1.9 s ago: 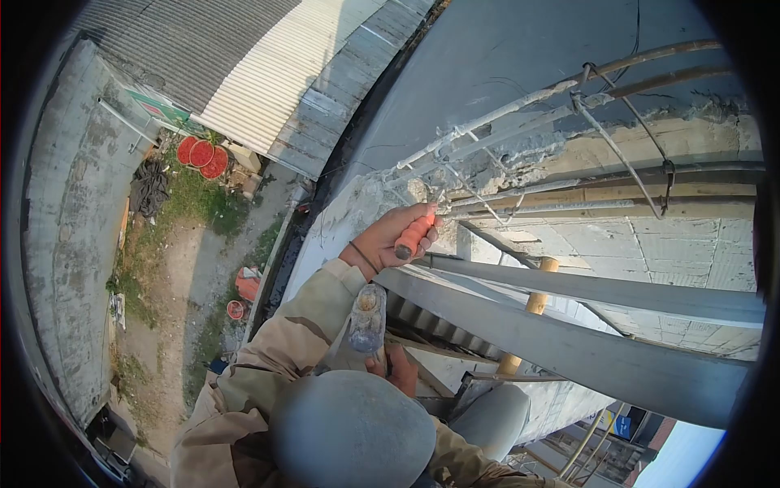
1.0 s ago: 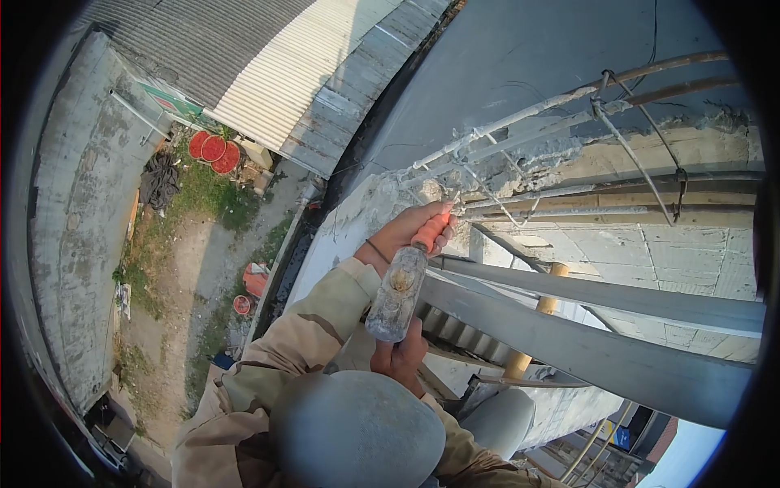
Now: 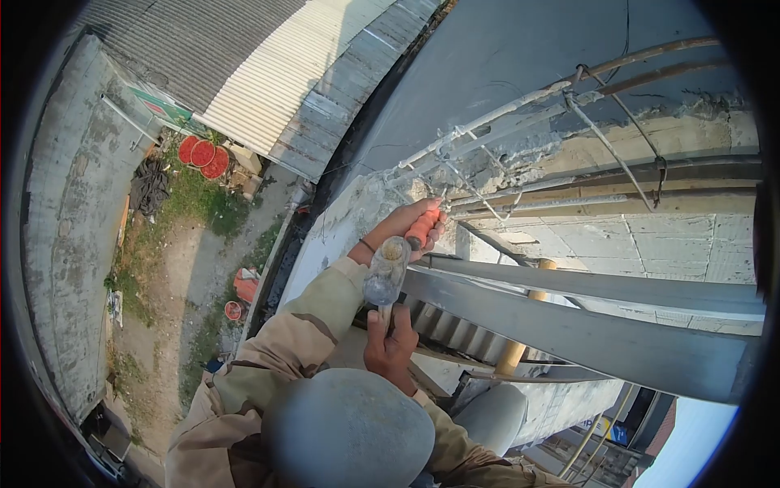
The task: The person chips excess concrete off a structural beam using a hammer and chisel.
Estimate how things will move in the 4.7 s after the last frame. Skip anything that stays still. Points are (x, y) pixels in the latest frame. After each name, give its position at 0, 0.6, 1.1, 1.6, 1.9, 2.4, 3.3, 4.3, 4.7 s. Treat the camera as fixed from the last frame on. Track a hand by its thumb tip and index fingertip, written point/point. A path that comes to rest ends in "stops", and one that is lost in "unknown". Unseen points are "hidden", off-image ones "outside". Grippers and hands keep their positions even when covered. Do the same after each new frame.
chisel with orange grip: (427, 221) (434, 233) (436, 223) (454, 236) (457, 232) (455, 232) (451, 222) (409, 221) (311, 155)
hammer with wooden handle: (386, 299) (383, 344) (418, 361) (456, 351) (472, 346) (469, 329) (450, 320) (471, 348) (535, 322)
left hand: (440, 199)/(441, 218) (445, 207)/(446, 230) (443, 198)/(446, 219) (460, 215)/(468, 236) (460, 210)/(470, 226) (460, 212)/(468, 227) (452, 198)/(463, 216) (415, 232)/(400, 224) (308, 173)/(302, 159)
right hand: (364, 322)/(377, 312) (379, 362)/(390, 356) (414, 378)/(420, 380) (449, 360)/(444, 368) (461, 329)/(451, 338) (458, 315)/(448, 328) (438, 305)/(433, 313) (455, 340)/(455, 347) (523, 344)/(515, 346)

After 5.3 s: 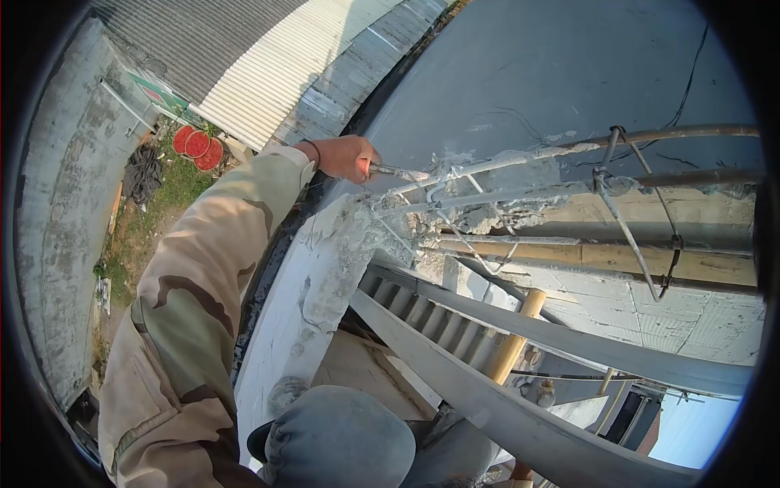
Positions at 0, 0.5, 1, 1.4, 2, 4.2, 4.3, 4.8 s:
chisel with orange grip: (380, 170) (372, 156) (210, 253) outside (477, 406) (500, 444) stops
hammer with wooden handle: (541, 400) (524, 371) (519, 401) (508, 430) (519, 454) (501, 450) stops
left hand: (361, 181)/(367, 180) (363, 181)/(360, 177) (185, 285)/(211, 306) unknown
right hand: (526, 414)/(528, 426) (495, 420)/(509, 418) (512, 413)/(513, 422) (513, 443)/(506, 451) (525, 458)/(523, 456) unknown

